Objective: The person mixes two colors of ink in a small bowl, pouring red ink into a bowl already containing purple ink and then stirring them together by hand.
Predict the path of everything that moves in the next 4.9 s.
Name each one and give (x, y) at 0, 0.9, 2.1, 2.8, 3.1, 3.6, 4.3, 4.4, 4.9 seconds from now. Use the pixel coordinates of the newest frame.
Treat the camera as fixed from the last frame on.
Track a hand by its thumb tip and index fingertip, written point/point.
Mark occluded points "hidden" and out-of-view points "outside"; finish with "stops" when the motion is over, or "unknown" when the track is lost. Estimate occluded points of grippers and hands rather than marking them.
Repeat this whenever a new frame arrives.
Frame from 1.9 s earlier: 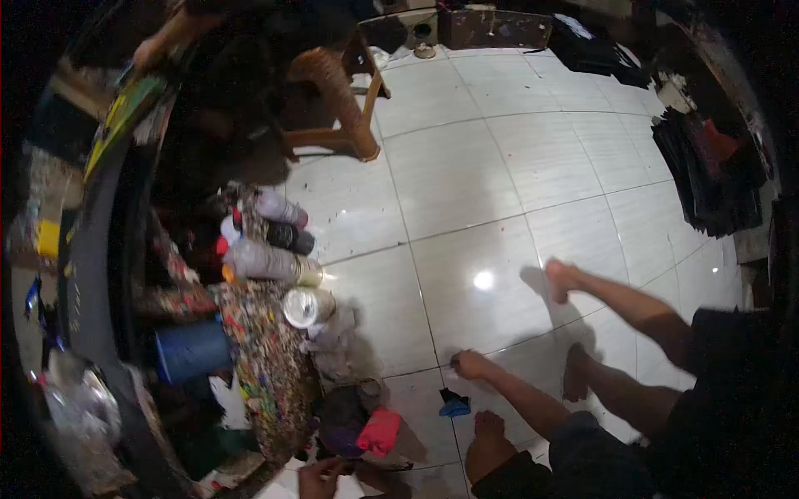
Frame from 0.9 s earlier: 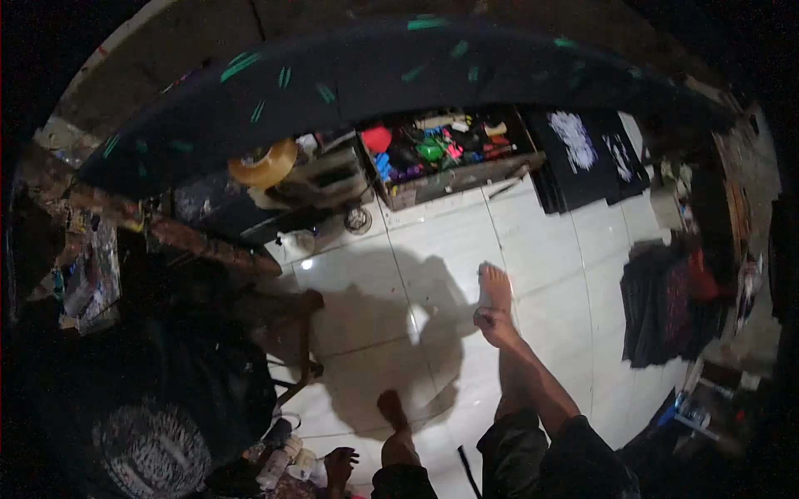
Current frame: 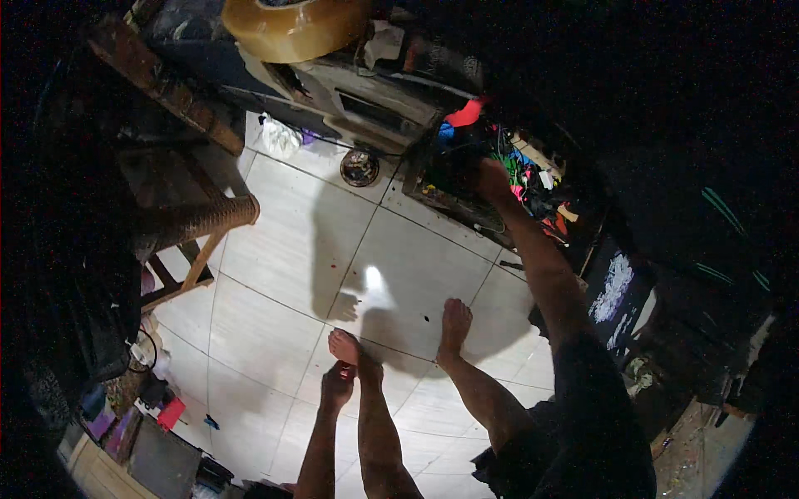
purple plastic ink bag: hidden (518, 264) (263, 464) hidden hidden hidden hidden hidden outside
left hand: (349, 371)/(352, 370) (494, 278)/(486, 270) (288, 478)/(254, 470) unknown
right hand: (467, 174)/(473, 169) (580, 292)/(549, 245) (255, 456)/(240, 424) unknown

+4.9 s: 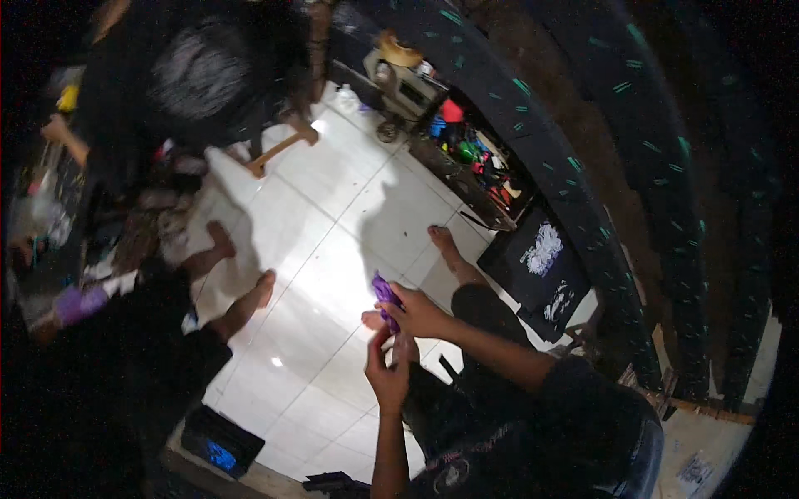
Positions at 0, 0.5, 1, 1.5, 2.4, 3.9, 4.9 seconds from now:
purple plastic ink bag: (387, 302) (463, 206) (446, 225) (435, 236) (164, 379) hidden (27, 320)
left hand: (401, 342)/(385, 329) (451, 329)/(446, 326) (449, 234)/(442, 222) (437, 245)/(431, 235) (161, 374)/(169, 371) unknown
right hand: (379, 302)/(380, 288) (459, 210)/(456, 203) (447, 230)/(447, 219) (435, 227)/(433, 222) (159, 364)/(166, 360) unknown

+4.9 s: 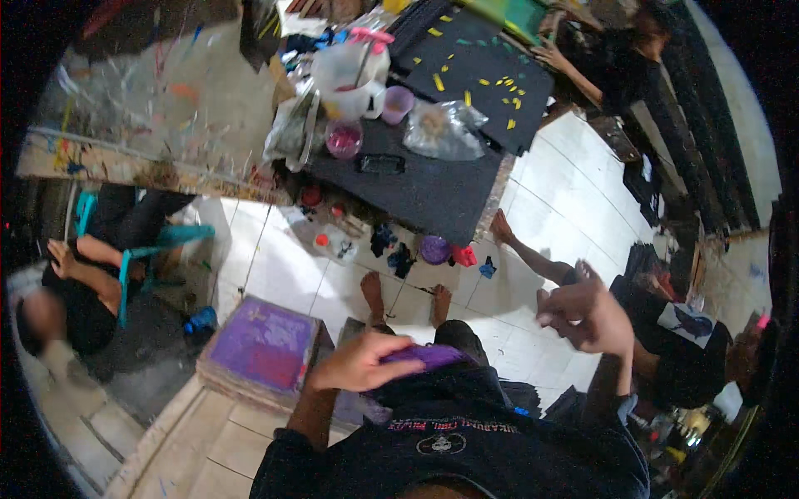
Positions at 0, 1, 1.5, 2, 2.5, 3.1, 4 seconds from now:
purple plastic ink bag: (424, 357) (415, 259) (420, 249) (414, 249) stops
left hand: (421, 361)/(420, 352) (416, 260)/(413, 257) (420, 250)/(417, 247) (418, 248)/(414, 247) (416, 251)/(411, 246) stops
right hand: (546, 334)/(543, 326) (467, 255)/(467, 254) (485, 268)/(475, 262) (482, 276)/(472, 269) stops

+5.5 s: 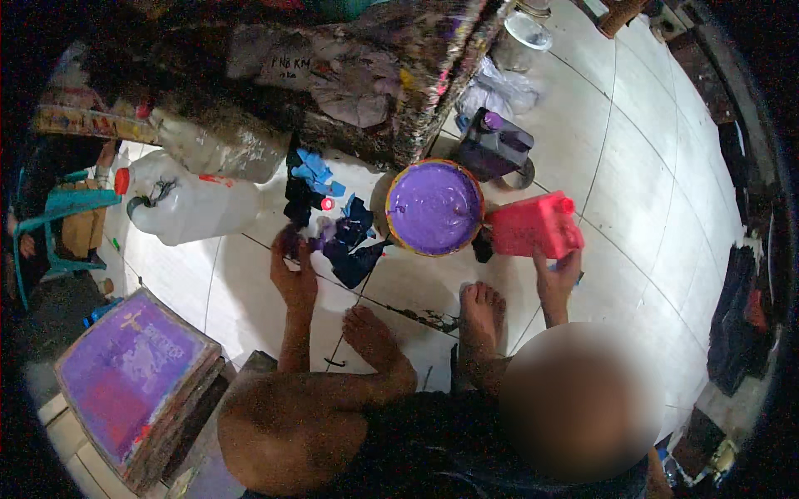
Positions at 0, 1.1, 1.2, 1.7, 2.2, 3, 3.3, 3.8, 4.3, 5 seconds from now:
purple plastic ink bag: (295, 243) (316, 247) (306, 243) (308, 219) (292, 203) (302, 191) (301, 195) (291, 205) stops
red ink jug: (534, 227) (480, 248) (478, 249) (481, 249) (467, 243) (469, 237) (458, 238) (463, 236) (463, 241) (457, 253)
left hand: (303, 242)/(288, 229) (324, 244)/(312, 236) (312, 242)/(301, 236) (313, 220)/(302, 218) (299, 203)/(288, 204) (310, 197)/(294, 191) (312, 203)/(294, 194) (329, 221)/(318, 219) (409, 244)/(398, 236) (434, 248)/(409, 225)
right hand: (530, 249)/(562, 226) (507, 248)/(492, 183) (505, 247)/(490, 183) (503, 244)/(483, 186) (489, 236)/(464, 177) (493, 229)/(465, 175) (485, 229)/(457, 175) (497, 225)/(467, 175) (499, 227)/(470, 182) (502, 239)/(483, 184)

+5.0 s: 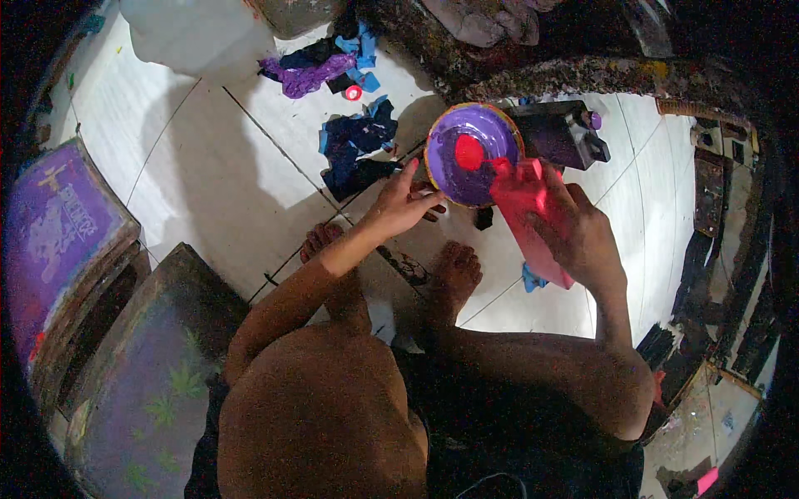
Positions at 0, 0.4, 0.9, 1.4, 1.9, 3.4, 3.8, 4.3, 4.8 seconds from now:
red ink jug: (532, 217) (547, 221) (572, 216) stops
thin stirring stick: hidden (494, 178) (494, 178) (486, 170) (483, 143) (474, 151) (475, 167) (486, 167) (486, 151)
left hand: (439, 194)/(412, 159) (434, 192)/(414, 155) (437, 188)/(422, 155) (427, 193)/(420, 158) (444, 194)/(424, 152) (441, 193)/(432, 162) stops
right hand: (534, 219)/(543, 161) (532, 245)/(560, 197) (566, 245)/(596, 226) (483, 175)/(492, 146) (508, 165)/(502, 154) (491, 173)/(489, 163) (485, 180)/(483, 168) (492, 179)/(487, 167) (488, 170)/(488, 160)

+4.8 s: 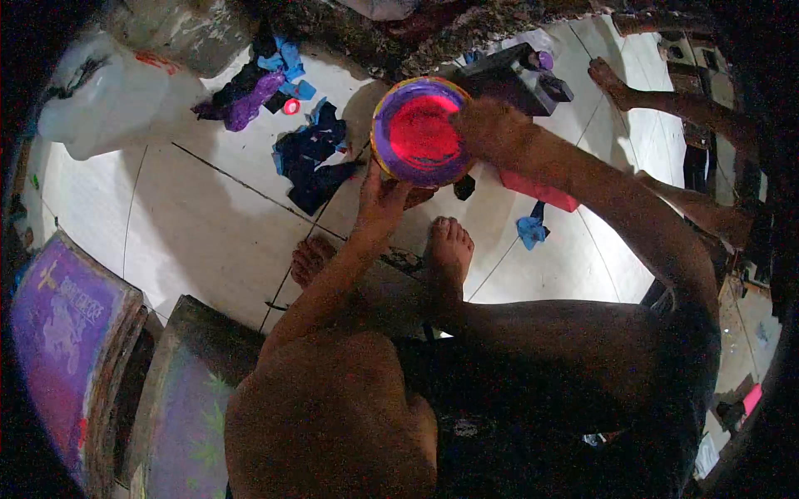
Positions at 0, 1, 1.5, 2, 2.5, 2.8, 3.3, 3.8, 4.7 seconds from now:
thin stirring stick: (449, 121) (443, 110) (439, 104) (435, 104) (435, 110) (426, 97) (426, 107) (432, 112) (453, 107)
right hand: (457, 141)/(455, 129) (460, 140)/(458, 128) (454, 140)/(454, 131) (451, 134)/(446, 127) (451, 134)/(444, 126) (446, 124)/(442, 113) (455, 130)/(444, 119) (450, 136)/(444, 126) (453, 138)/(450, 122)

